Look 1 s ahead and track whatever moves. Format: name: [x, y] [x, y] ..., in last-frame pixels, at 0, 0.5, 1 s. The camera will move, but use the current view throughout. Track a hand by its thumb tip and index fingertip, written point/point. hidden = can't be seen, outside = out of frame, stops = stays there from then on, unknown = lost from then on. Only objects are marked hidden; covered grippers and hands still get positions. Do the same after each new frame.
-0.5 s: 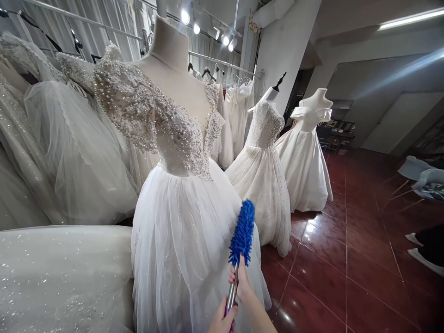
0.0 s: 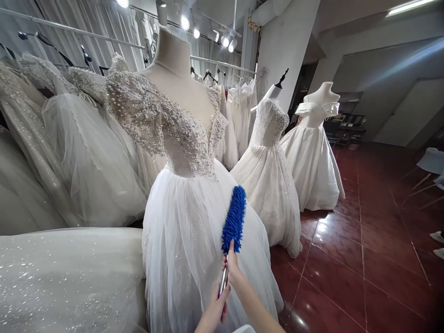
blue microfiber duster: [231, 240] [229, 214] [230, 223]
left hand: [229, 279]/[229, 287] outside outside
right hand: [233, 240]/[227, 258] [230, 216]/[223, 224] [231, 222]/[226, 232]

